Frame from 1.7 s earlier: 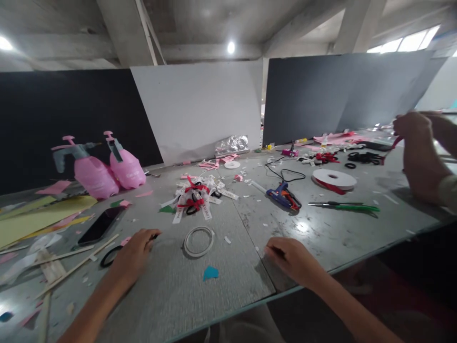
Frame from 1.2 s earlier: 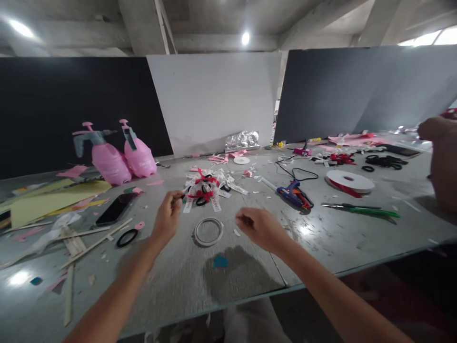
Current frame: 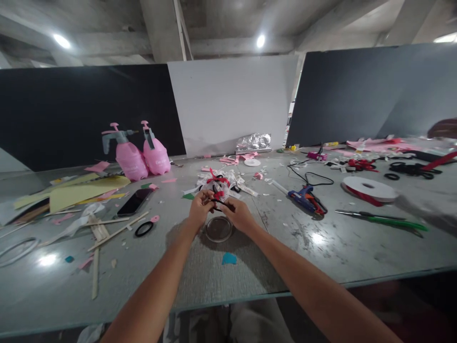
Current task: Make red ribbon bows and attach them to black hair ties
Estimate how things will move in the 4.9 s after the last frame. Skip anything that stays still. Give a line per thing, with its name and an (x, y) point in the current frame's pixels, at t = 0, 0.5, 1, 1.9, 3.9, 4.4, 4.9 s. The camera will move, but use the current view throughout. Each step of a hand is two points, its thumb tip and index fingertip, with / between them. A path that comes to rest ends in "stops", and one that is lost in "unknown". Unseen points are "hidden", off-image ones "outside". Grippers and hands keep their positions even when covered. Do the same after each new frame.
black hair tie: (218, 204) (219, 203) (219, 208) (219, 206) (189, 218) (183, 224) (183, 224)
white spool of red ribbon: (369, 189) (369, 189) (369, 189) (369, 189) hidden (251, 248) (236, 243)
blue glue gun: (302, 198) (302, 198) (302, 198) (296, 195) (282, 188) stops
left hand: (217, 202)/(212, 195) (220, 202)/(216, 199) (222, 202)/(219, 208) (221, 201)/(218, 207) (194, 219)/(193, 219) (259, 270)/(257, 221) (247, 281)/(249, 247)
right hand: (221, 206)/(226, 212) (223, 206)/(229, 212) (223, 206)/(227, 212) (298, 188)/(293, 188) unknown

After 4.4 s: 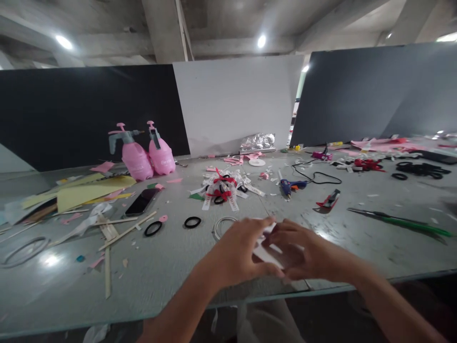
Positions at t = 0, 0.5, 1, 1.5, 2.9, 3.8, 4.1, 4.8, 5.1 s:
white spool of red ribbon: (270, 248) (253, 243) (227, 259) (220, 264) (169, 273) (185, 265) (185, 273) (153, 271) (143, 265)
left hand: (278, 270)/(273, 220) (263, 281)/(262, 247) (235, 270)/(231, 246) (228, 272)/(219, 249) (140, 267)/(159, 244) (190, 281)/(190, 244) (182, 305)/(189, 264) (162, 295)/(164, 261) (157, 282)/(154, 259)
right hand: (282, 270)/(268, 244) (276, 259)/(272, 238) (284, 256)/(283, 263) (292, 277)/(294, 284) (228, 318)/outside outside/(289, 342) (310, 309)/(291, 295) (318, 294)/(304, 285) (324, 280)/(317, 276)

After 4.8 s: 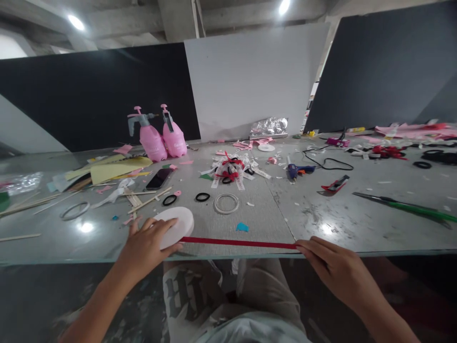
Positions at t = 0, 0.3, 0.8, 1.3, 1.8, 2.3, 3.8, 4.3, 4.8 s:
white spool of red ribbon: (171, 226) (163, 221) (166, 222) (172, 229) (179, 229) stops
red utility knife: (336, 185) (336, 185) (336, 185) (336, 185) (336, 185) (332, 184) (287, 270) (297, 274) (287, 271)
left hand: (178, 244)/(179, 221) (174, 236)/(171, 220) (220, 234)/(215, 237) (209, 223)/(205, 222) (212, 217)/(205, 213) (223, 215)/(221, 218) (260, 214)/(257, 192) (267, 224)/(269, 218) (258, 217)/(248, 228)
right hand: (304, 250)/(294, 245) (313, 243)/(308, 241) (321, 218)/(325, 228) (332, 202)/(334, 207) (337, 204)/(342, 212) (322, 178)/(330, 179) (266, 245)/(259, 235) (277, 248)/(266, 235) (273, 248)/(261, 238)

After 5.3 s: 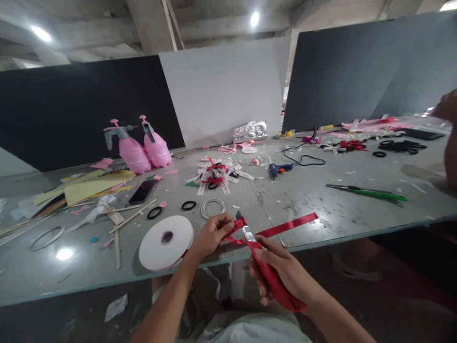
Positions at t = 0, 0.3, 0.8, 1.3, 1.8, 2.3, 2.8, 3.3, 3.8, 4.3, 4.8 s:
white spool of red ribbon: (166, 241) (166, 241) (166, 241) (166, 241) (166, 241) (166, 241) (166, 242) (161, 241) (230, 230) (339, 173) (324, 170)
red utility knife: (267, 270) (262, 274) (256, 273) (263, 279) (308, 277) (281, 239) (249, 208) (264, 198) (270, 194) stops
strip of red ribbon: hidden hidden hidden hidden (225, 260) (251, 233) (254, 206) (241, 208) (241, 208) (258, 209) (225, 169)
left hand: (237, 223)/(234, 229) (235, 223)/(229, 233) (229, 220)/(222, 234) (238, 231)/(231, 241) (225, 219)/(225, 232) (193, 208)/(195, 215) (175, 262)/(174, 237) (167, 256)/(168, 237) (182, 248)/(190, 226) (241, 206)/(240, 203) (224, 163)/(220, 173)
right hand: (254, 248)/(248, 237) (250, 253)/(242, 242) (244, 252)/(234, 245) (245, 260)/(242, 256) (286, 256)/(281, 243) (264, 216)/(270, 228) (236, 202)/(237, 197) (237, 200)/(236, 188) (248, 231)/(240, 216) (324, 172)/(324, 163) (227, 162)/(230, 176)

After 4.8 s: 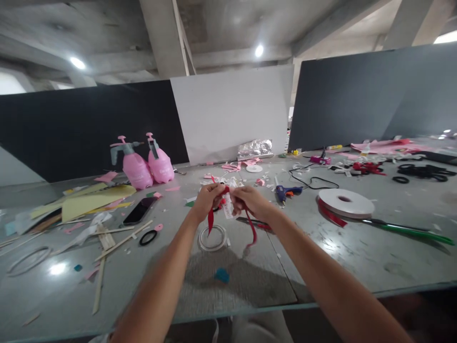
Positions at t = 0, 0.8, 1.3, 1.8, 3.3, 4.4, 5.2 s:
strip of red ribbon: (228, 193) (218, 211) (222, 195) (225, 198) (227, 199) (227, 203) (217, 195)
left hand: (226, 188)/(222, 199) (201, 189)/(206, 197) (215, 190)/(216, 196) (214, 191)/(216, 193) (228, 202)/(224, 192) (217, 199)/(219, 200) (214, 194)/(212, 197)
right hand: (231, 188)/(233, 203) (239, 186)/(238, 194) (231, 192)/(231, 193) (232, 194)/(231, 195) (227, 194)/(230, 193) (227, 200)/(228, 201) (228, 202)/(226, 195)

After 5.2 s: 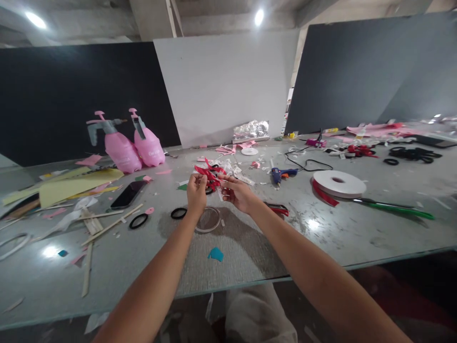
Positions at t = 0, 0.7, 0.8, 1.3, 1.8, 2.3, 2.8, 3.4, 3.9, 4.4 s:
left hand: (207, 176)/(205, 180) (213, 178)/(210, 181) (211, 178)/(209, 181) (211, 177)/(209, 180) (209, 176)/(208, 180) (205, 174)/(204, 178) (196, 172)/(197, 174) (213, 179)/(216, 182) (215, 180)/(218, 178) (216, 180)/(217, 183)
right hand: (222, 184)/(220, 177) (216, 186)/(218, 191) (214, 189)/(217, 194) (215, 186)/(215, 190) (213, 187)/(214, 193) (212, 194)/(216, 198) (208, 200)/(211, 202) (215, 189)/(216, 182) (215, 186)/(216, 189) (219, 181)/(221, 185)

